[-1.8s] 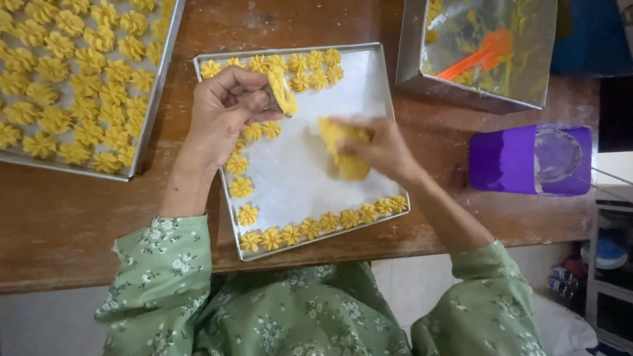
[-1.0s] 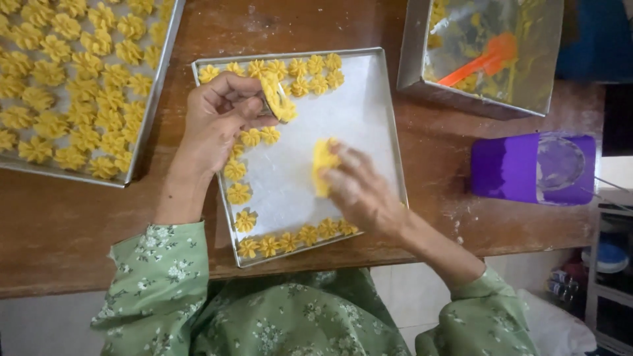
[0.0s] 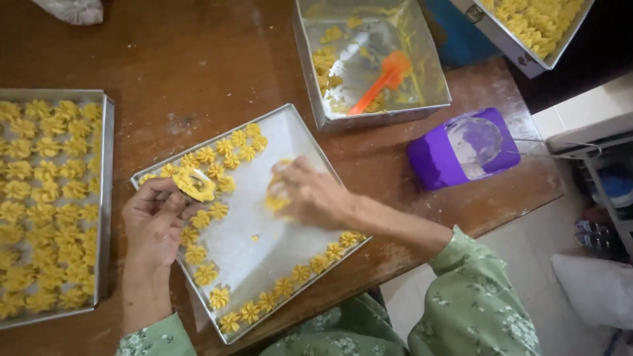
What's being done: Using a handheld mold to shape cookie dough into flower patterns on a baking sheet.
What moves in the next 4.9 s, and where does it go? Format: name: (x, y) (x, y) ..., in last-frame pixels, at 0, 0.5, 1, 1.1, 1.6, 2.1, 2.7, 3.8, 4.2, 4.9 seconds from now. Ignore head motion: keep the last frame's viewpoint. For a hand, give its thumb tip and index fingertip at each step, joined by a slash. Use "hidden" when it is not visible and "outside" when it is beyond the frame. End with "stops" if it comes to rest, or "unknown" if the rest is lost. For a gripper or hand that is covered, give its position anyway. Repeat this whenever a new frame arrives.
large lump of yellow dough: (282, 188) (280, 203) (284, 202) (285, 202) (287, 203) (314, 129) (340, 67) (343, 77) stops
small lump of yellow dough: hidden hidden hidden hidden hidden hidden hidden (271, 197) (274, 206) (292, 184)
right hand: (280, 214)/(277, 207) (282, 211)/(278, 208) (291, 215)/(276, 194) (294, 211)/(279, 191) (298, 205)/(287, 191) (315, 139)/(315, 109) (342, 89)/(346, 60) (276, 209)/(263, 188) (294, 207)/(272, 198) (322, 192)/(315, 183)

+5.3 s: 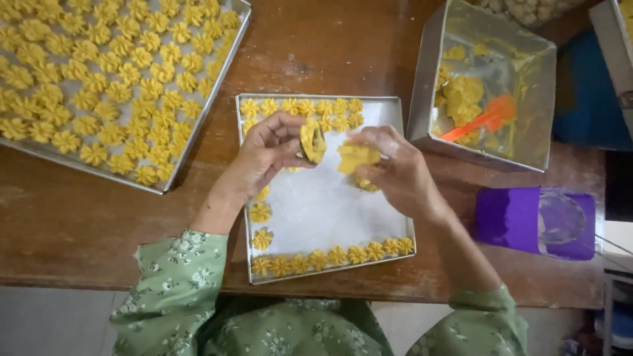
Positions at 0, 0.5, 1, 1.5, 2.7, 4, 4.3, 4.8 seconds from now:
metal cone-shaped cookie mold: (310, 141) (320, 150) (327, 155) (291, 169) (282, 172) (349, 180) (374, 196) (356, 198)
left hand: (301, 144)/(305, 122) (313, 148)/(316, 130) (302, 138)/(310, 123) (276, 167)/(286, 128) (266, 174)/(259, 124) (331, 182)/(330, 159) (339, 200)/(335, 199) (354, 211)/(355, 192)
right hand: (349, 172)/(349, 139) (337, 162)/(328, 136) (330, 171)/(325, 135) (291, 180)/(296, 169) (290, 163)/(285, 163) (365, 184)/(341, 168) (392, 205)/(379, 178) (349, 199)/(352, 187)

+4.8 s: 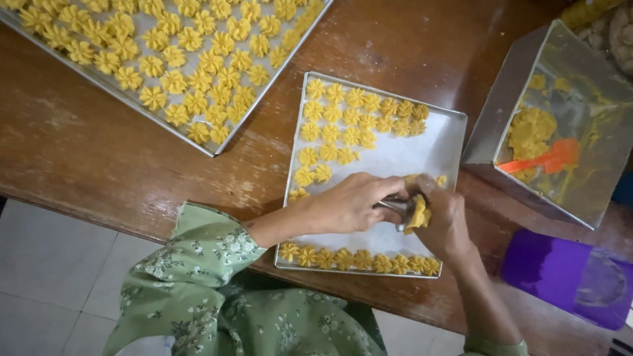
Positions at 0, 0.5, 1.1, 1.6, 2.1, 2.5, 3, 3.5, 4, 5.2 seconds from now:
metal cone-shaped cookie mold: (404, 209) (395, 198) (382, 145) (364, 121) (362, 119) (365, 138) (371, 155) (379, 169) (365, 175) (339, 166)
left hand: (401, 222)/(406, 202) (395, 209)/(397, 196) (379, 148)/(382, 126) (356, 127)/(360, 107) (351, 124)/(360, 105) (356, 141)/(361, 120) (369, 161)/(377, 137) (365, 167)/(387, 142) (358, 174)/(374, 120) (345, 173)/(354, 121)
right hand: (393, 207)/(401, 196) (405, 222)/(403, 171) (396, 155)/(403, 139) (362, 158)/(363, 154) (361, 216)/(364, 221) (395, 159)/(396, 150) (389, 167)/(409, 120) (378, 174)/(372, 145) (358, 179)/(347, 160) (344, 160)/(340, 151)

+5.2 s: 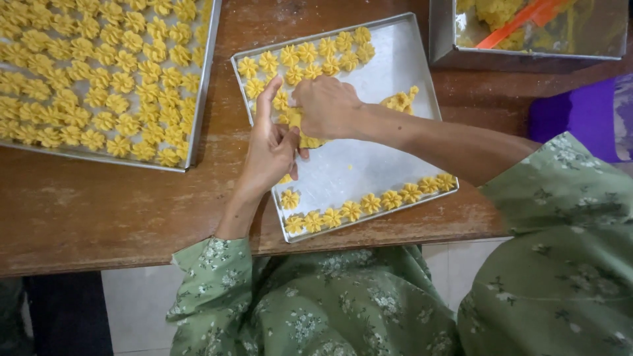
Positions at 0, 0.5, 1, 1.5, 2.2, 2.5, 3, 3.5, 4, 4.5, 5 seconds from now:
metal cone-shaped cookie mold: (300, 127) (320, 110) (338, 110) (329, 106) (320, 96) (321, 91) (324, 88) (319, 97) (288, 100) (268, 92) (272, 92)
yellow flower-shaped cookie: (280, 174) (280, 174) (280, 174) (280, 174) (280, 174) (280, 174) (280, 174) (280, 174) (280, 174) (278, 175) (339, 163)
left hand: (298, 129)/(279, 77) (300, 109)/(295, 75) (350, 122)/(342, 96) (340, 119)/(336, 97) (323, 90)/(326, 76) (312, 85)/(318, 76) (317, 91)/(317, 62) (320, 103)/(322, 73) (275, 100)/(287, 81) (251, 94)/(262, 70) (253, 96)/(262, 73)
right hand: (307, 120)/(303, 114) (343, 101)/(320, 111) (348, 106)/(343, 90) (343, 101)/(324, 89) (340, 115)/(317, 70) (331, 113)/(327, 85) (347, 106)/(335, 65) (335, 105)/(338, 43) (352, 92)/(345, 112) (290, 164)/(283, 173) (346, 149)/(340, 159)

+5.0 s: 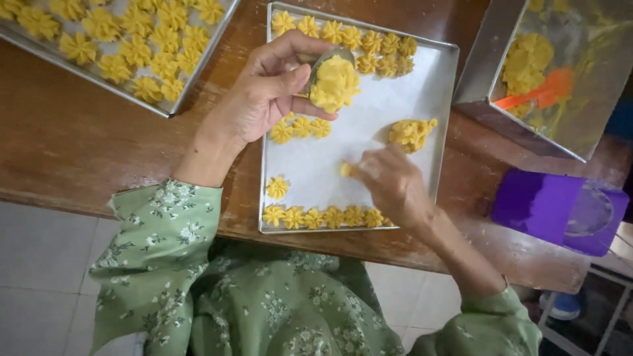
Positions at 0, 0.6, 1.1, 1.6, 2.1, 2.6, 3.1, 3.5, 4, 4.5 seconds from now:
metal cone-shaped cookie mold: (331, 79) (329, 80) (329, 79) (351, 101) (373, 126) (363, 103) (350, 104) (348, 101) (343, 98) (331, 89)
small square metal baking tray: (356, 125) (356, 125) (356, 125) (356, 125) (356, 125) (356, 125) (356, 125) (356, 125) (356, 125) (346, 134)
left hand: (309, 75)/(329, 53) (309, 77)/(325, 53) (307, 63)/(328, 45) (351, 100)/(361, 79) (361, 123)/(381, 105) (348, 103)/(369, 75) (338, 105)/(357, 78) (334, 102)/(353, 76) (328, 100)/(348, 72) (314, 87)/(336, 56)
right hand: (361, 160)/(352, 168) (303, 177)/(283, 183) (282, 189)/(276, 178) (365, 110)/(362, 120) (595, 177)/(604, 175) (538, 215)/(530, 210) (560, 221)/(548, 212) (564, 231)/(571, 201) (488, 91)/(479, 72) (434, 42)/(428, 31)

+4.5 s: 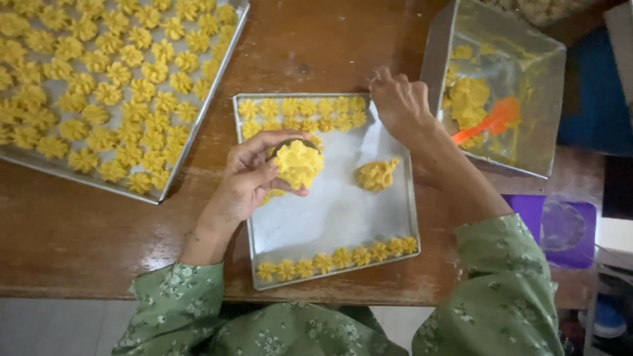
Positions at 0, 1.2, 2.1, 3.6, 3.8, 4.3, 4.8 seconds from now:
metal cone-shaped cookie mold: (296, 162) (302, 192) (269, 196) (261, 197) (262, 196) (300, 189) (343, 177)
small square metal baking tray: (326, 187) (336, 163) stops
left hand: (280, 164)/(296, 136) (281, 197)/(291, 174) (260, 203)/(239, 156) (264, 208)/(245, 163) (268, 207)/(245, 163) (307, 211)/(285, 156) (362, 198)/(357, 176)
right hand: (387, 100)/(381, 91) (303, 198)/(289, 173) (270, 199)/(250, 184) (258, 192)/(251, 184) (258, 189)/(247, 180) (319, 180)/(299, 186) (352, 164)/(356, 159)

